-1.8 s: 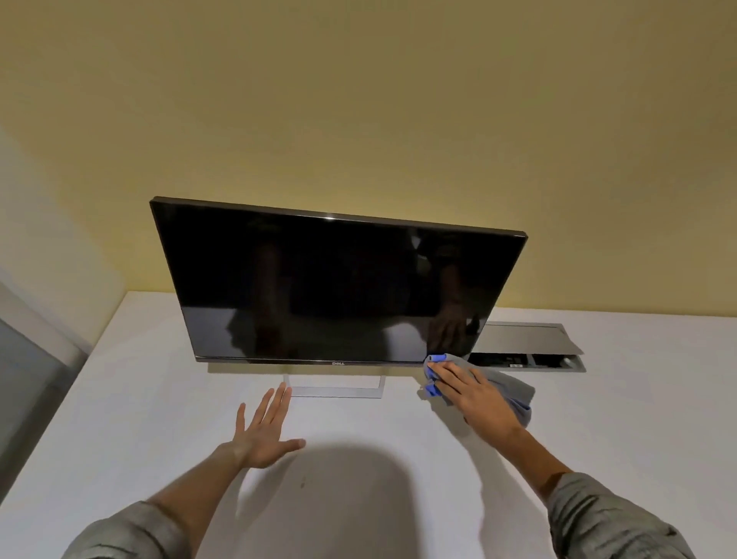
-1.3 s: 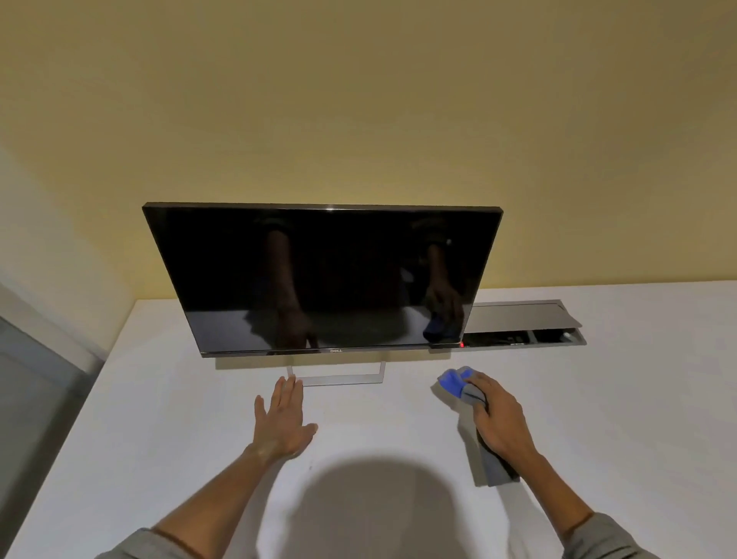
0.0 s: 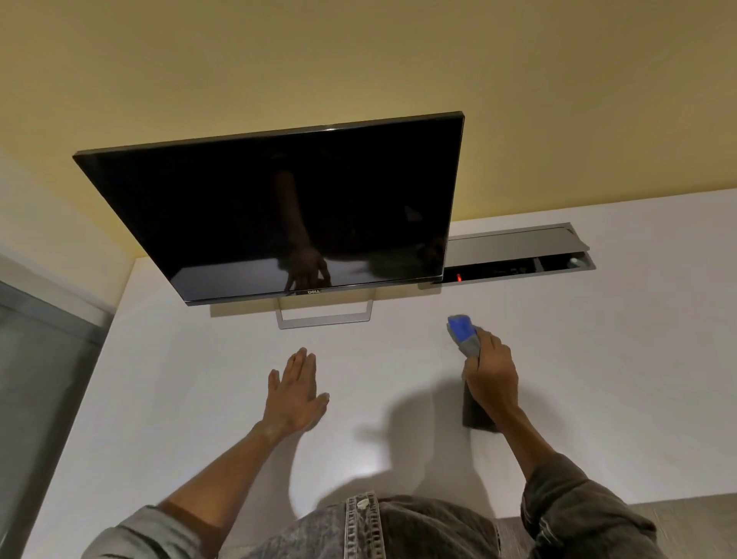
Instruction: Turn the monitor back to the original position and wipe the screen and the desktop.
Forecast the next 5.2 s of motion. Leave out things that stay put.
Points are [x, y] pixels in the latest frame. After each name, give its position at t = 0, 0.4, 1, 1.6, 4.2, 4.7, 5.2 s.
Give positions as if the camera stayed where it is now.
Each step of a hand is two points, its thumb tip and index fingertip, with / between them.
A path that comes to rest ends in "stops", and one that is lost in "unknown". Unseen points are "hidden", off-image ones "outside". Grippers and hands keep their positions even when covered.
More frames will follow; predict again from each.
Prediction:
grey and blue cleaning cloth: [474, 367] [453, 324] [446, 320] [441, 325] [251, 327] [360, 332] [498, 340]
left hand: [325, 390]/[308, 352] [314, 351]/[293, 318] stops
right hand: [479, 355]/[477, 328] [450, 300]/[456, 287] [437, 306]/[450, 291] [432, 301]/[445, 280] [223, 325]/[208, 294] [351, 318]/[340, 279] [482, 314]/[491, 302]

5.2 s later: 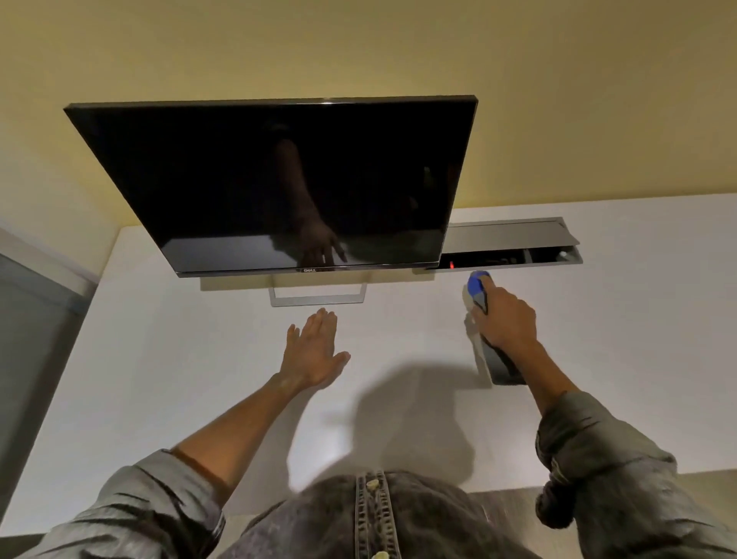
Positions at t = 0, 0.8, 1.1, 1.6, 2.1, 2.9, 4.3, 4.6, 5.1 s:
grey and blue cleaning cloth: [489, 326] [505, 339] [502, 337] [494, 333] [474, 265] [440, 291] [462, 174] [461, 181] [454, 246]
left hand: [347, 350]/[330, 312] [379, 295]/[367, 263] [378, 281]/[372, 247] [370, 266]/[364, 234] [338, 345]/[325, 309] [331, 330]/[314, 291] [331, 336]/[312, 297] stops
right hand: [476, 300]/[485, 289] [486, 347]/[496, 320] [490, 345]/[496, 322] [497, 334]/[497, 314] [465, 267]/[473, 231] [431, 296]/[446, 262] [461, 173]/[472, 125] [461, 179]/[473, 128] [444, 244]/[458, 199]

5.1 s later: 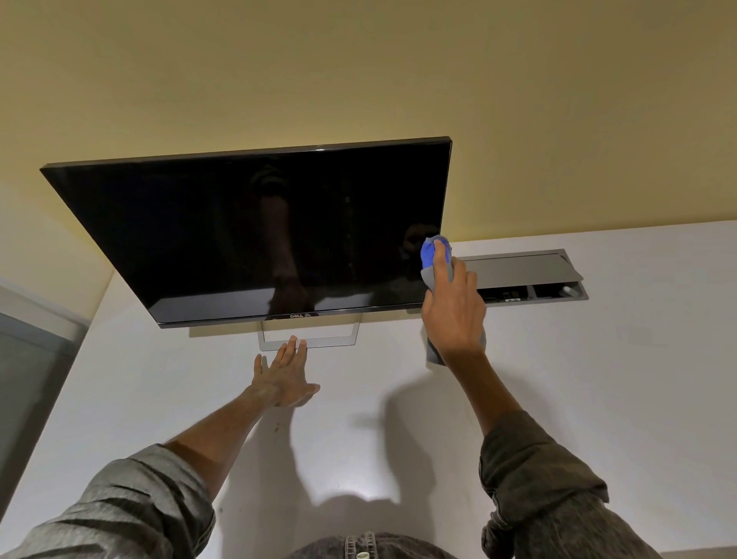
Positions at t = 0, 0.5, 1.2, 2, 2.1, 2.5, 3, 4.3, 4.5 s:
grey and blue cleaning cloth: [442, 294] [437, 341] [427, 341] [435, 283] [437, 285] [451, 356] [470, 394] [377, 380] [312, 419]
left hand: [320, 386]/[302, 342] [320, 384]/[303, 341] [319, 386]/[301, 341] [320, 386]/[303, 341] [321, 384]/[302, 340] [342, 411]/[323, 369] [326, 391]/[308, 352] [295, 165]/[267, 117] [296, 166]/[269, 117]
right hand: [432, 291]/[445, 245] [435, 328]/[434, 309] [428, 323]/[434, 308] [429, 275]/[443, 230] [430, 278]/[446, 234] [439, 341]/[448, 318] [453, 414]/[464, 381] [350, 381]/[357, 353] [292, 424]/[284, 404]

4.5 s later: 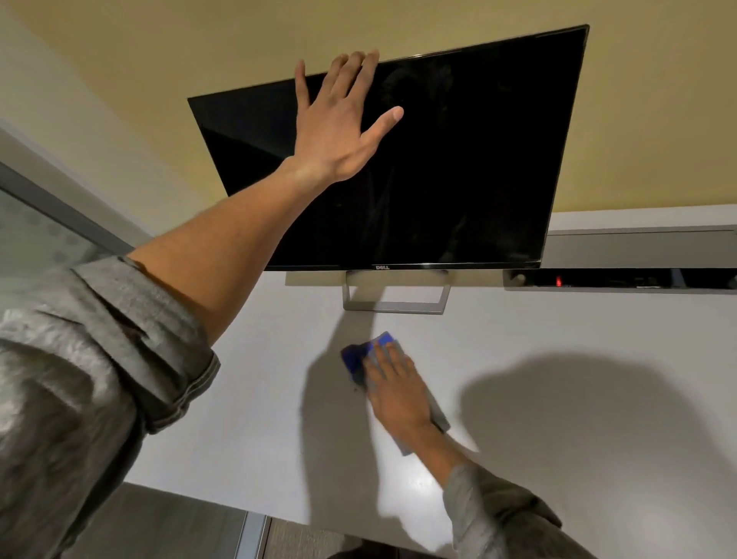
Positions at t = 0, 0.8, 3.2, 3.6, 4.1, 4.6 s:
grey and blue cleaning cloth: [389, 386] [335, 331] hidden [569, 425] [595, 431] [454, 382]
right hand: [370, 388]/[363, 366] [341, 334]/[337, 309] unknown

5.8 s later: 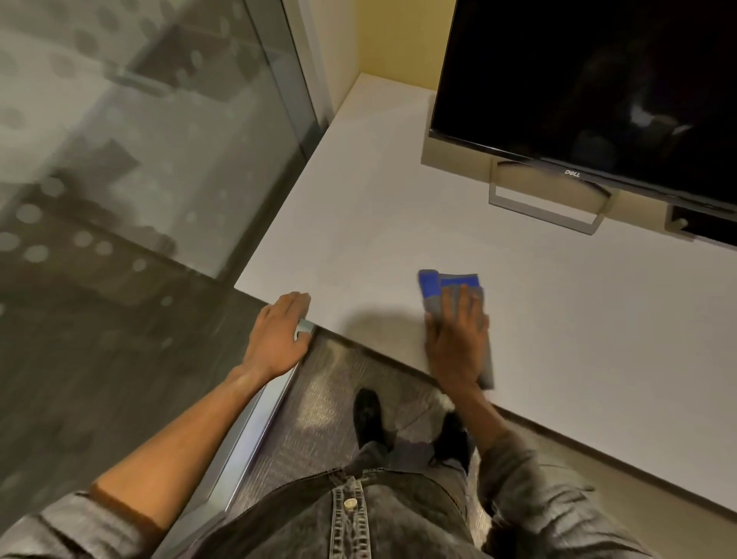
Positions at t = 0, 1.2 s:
grey and blue cleaning cloth: [456, 323] [343, 342]
left hand: [303, 332]/[305, 298] [296, 291]/[296, 258]
right hand: [434, 318]/[452, 292] [338, 328]/[334, 323]

